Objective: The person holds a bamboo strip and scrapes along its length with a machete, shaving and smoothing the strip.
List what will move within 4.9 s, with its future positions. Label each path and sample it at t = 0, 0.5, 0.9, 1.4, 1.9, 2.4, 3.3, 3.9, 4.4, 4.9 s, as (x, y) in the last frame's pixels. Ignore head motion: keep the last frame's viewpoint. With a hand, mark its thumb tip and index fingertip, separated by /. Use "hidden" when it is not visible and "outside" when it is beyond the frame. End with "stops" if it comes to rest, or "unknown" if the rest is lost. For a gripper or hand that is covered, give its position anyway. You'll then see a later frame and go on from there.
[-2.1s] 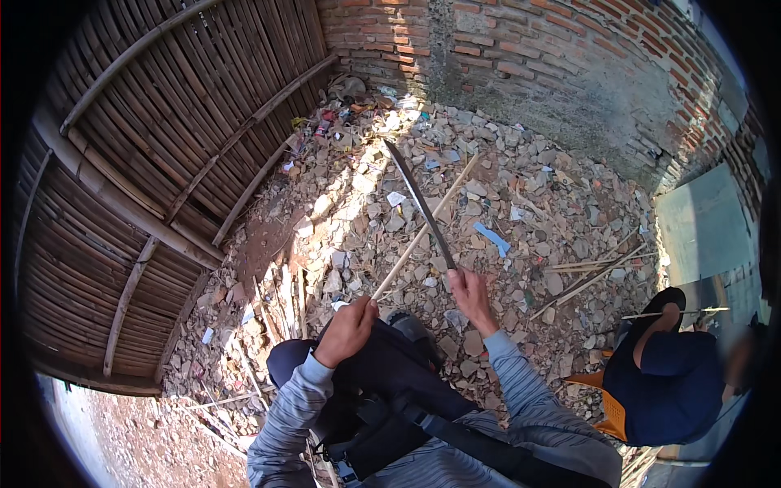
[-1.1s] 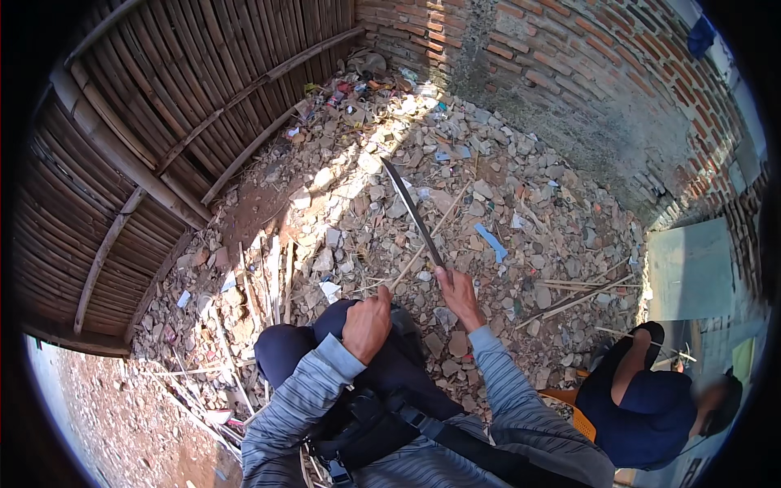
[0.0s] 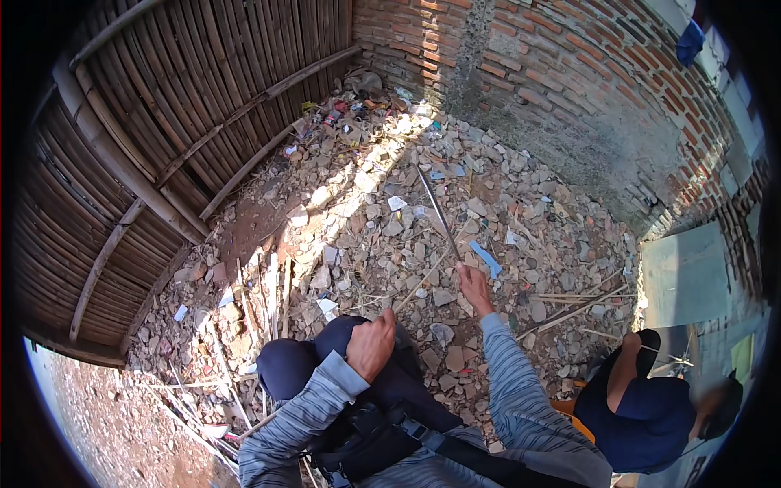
machete: (443, 220) (439, 223) (445, 229) (459, 227) (460, 233) (477, 278) (496, 214) (424, 240) (362, 268) (448, 233)
bamboo strip: (409, 296) (403, 298) (407, 298) (407, 303) (407, 297) (408, 291) (425, 298) (411, 293) (414, 289) (405, 296)
right hand: (459, 264)/(462, 280) (458, 265)/(462, 281) (462, 268)/(464, 285) (473, 261)/(478, 278) (475, 270)/(478, 286) (474, 303)/(469, 319) (442, 282)/(440, 279) (430, 309)/(438, 310) (403, 322)/(410, 319) (453, 294)/(459, 296)

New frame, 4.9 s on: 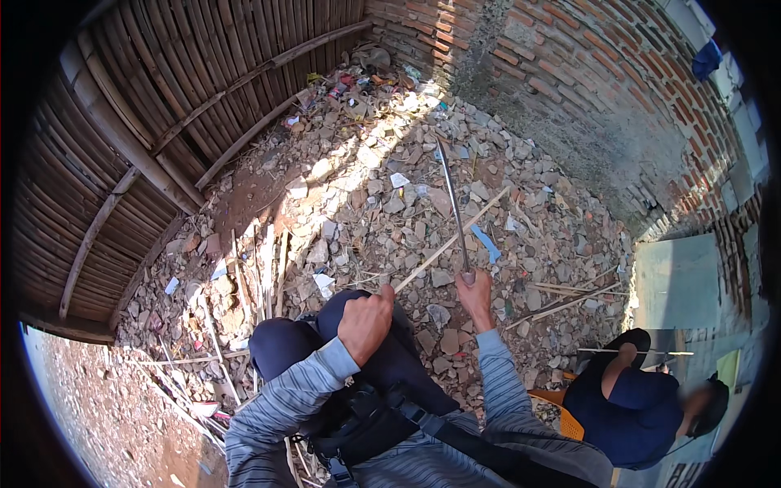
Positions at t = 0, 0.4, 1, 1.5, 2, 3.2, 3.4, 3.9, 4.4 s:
machete: (456, 213) (372, 238) (378, 232) (393, 228) (367, 229) (371, 226) (375, 226) (371, 223) (380, 224)
bamboo strip: (412, 274) (422, 269) (399, 283) (404, 280) (408, 260) stops
right hand: (458, 276)/(463, 278) (412, 299)/(418, 296) (412, 289)/(416, 289) (416, 290)/(424, 292) (402, 291)/(406, 290) (406, 288)/(413, 290) stops

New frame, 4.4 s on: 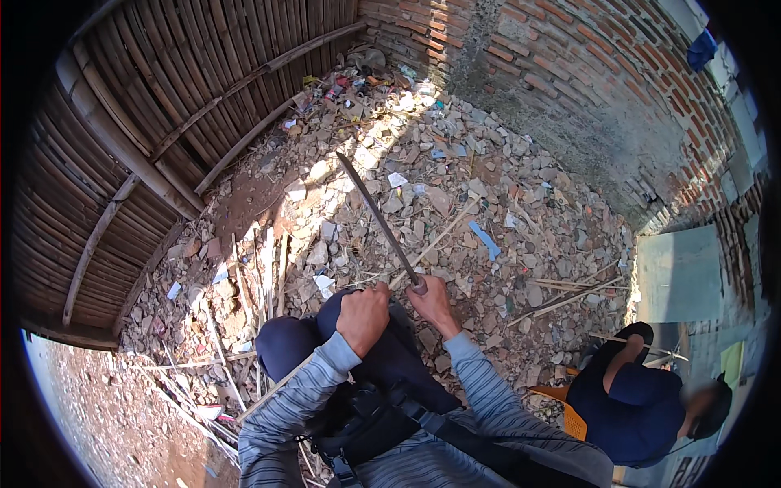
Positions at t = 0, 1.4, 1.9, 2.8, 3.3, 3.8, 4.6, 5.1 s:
machete: (383, 223) (480, 199) (406, 216) (368, 235) (374, 236) (409, 214) (418, 200) (442, 193)
bamboo strip: (415, 261) (420, 291) (425, 279) (419, 265) (424, 266) (414, 274) stops
left hand: (386, 296)/(376, 297) (403, 318)/(390, 312) (410, 306)/(399, 306) (393, 299)/(389, 300) stops
right hand: (407, 288)/(416, 288) (437, 276)/(436, 278) (430, 299)/(426, 284) (411, 300)/(411, 295) (418, 297)/(418, 295) (432, 274)/(430, 274) (438, 263)/(439, 262) (458, 250)/(460, 250)

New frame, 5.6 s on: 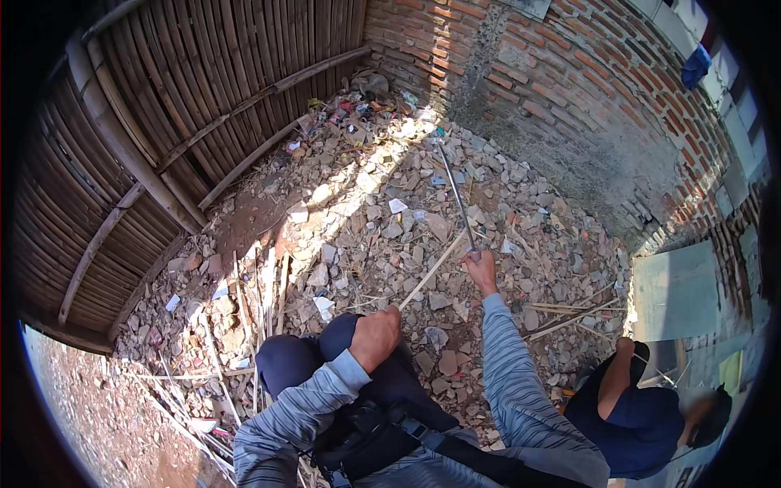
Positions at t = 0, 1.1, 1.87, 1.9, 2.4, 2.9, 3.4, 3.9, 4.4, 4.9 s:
machete: (460, 204) (413, 243) (364, 257) (364, 257) (415, 221) (401, 230) (408, 232) (457, 204) (368, 254) (421, 222)
bamboo strip: (415, 290) (417, 285) (418, 277) (418, 276) (413, 288) (409, 287) (411, 286) (415, 286) (423, 271) (415, 290)
right hand: (467, 258)/(466, 259) (427, 305)/(427, 303) (407, 305)/(415, 311) (406, 305)/(415, 310) (433, 271)/(435, 286) (427, 277)/(434, 285) (433, 281)/(435, 293) (472, 250)/(469, 268) (412, 304)/(423, 305) (440, 269)/(444, 284)

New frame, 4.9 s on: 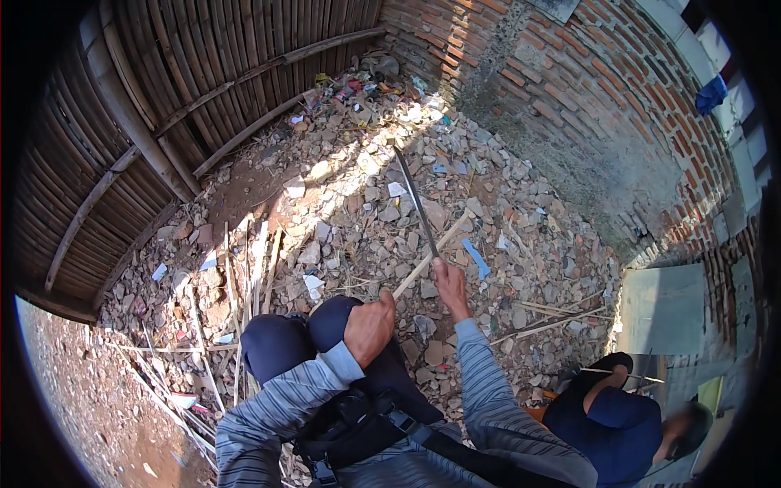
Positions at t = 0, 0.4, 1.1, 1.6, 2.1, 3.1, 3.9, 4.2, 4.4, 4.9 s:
machete: (420, 210) (380, 227) (423, 197) (431, 196) (457, 181) (412, 205) (410, 212) (386, 225) (386, 214) (426, 196)
bamboo strip: (410, 278) (402, 281) (403, 278) (403, 278) (407, 277) (420, 264) (415, 272) (411, 277) (409, 271) (414, 269)
left hand: (392, 307)/(385, 304) (387, 307)/(381, 308) (388, 304)/(378, 308) (383, 310)/(378, 305) (392, 309)/(382, 310) (407, 287)/(395, 280) (406, 293)/(391, 291) (406, 293)/(393, 291) (405, 286)/(392, 288) (405, 294)/(391, 292)
right hand: (435, 259)/(437, 274) (414, 279)/(419, 291) (440, 244)/(439, 264) (444, 243)/(440, 263) (442, 242)/(438, 250) (428, 281)/(432, 280) (424, 278)/(429, 279) (417, 283)/(424, 287) (415, 274)/(420, 276) (431, 264)/(437, 267)

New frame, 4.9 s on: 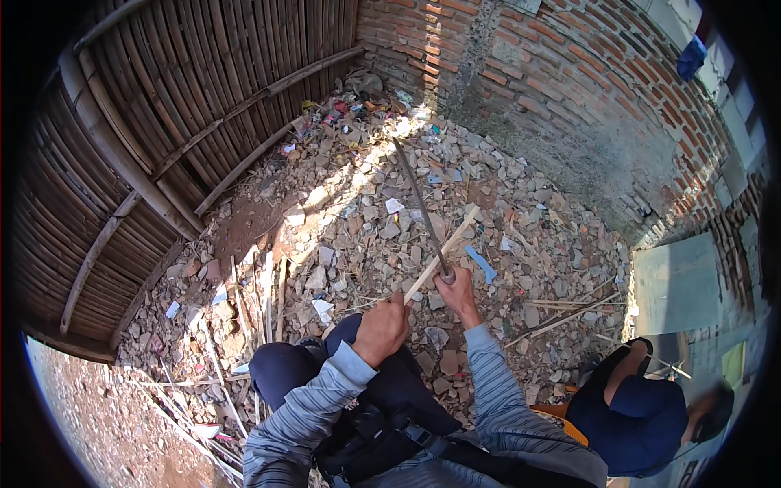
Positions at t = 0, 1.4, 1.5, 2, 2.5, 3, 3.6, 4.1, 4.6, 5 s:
machete: (423, 211) (441, 203) (440, 202) (449, 196) (447, 194) (450, 198) (462, 187) (497, 219) (486, 217) (501, 218)
bamboo strip: (417, 284) (425, 284) (424, 282) (425, 284) (425, 282) (423, 283) (421, 284) (423, 283) (432, 296) (431, 308)
left hand: (411, 309)/(397, 309) (417, 305)/(403, 311) (417, 306)/(403, 312) (418, 307)/(407, 312) (414, 309)/(408, 308) (413, 305)/(404, 313) (412, 306)/(403, 316) (415, 306)/(405, 315) (421, 315)/(411, 317) (425, 327)/(416, 327)
right hand: (435, 277)/(442, 279) (454, 263)/(462, 267) (451, 261)/(461, 265) (457, 258)/(464, 264) (457, 257)/(464, 263) (455, 259)/(461, 263) (464, 248)/(469, 251) (472, 267)/(469, 275) (451, 284)/(445, 280) (449, 286)/(445, 285)

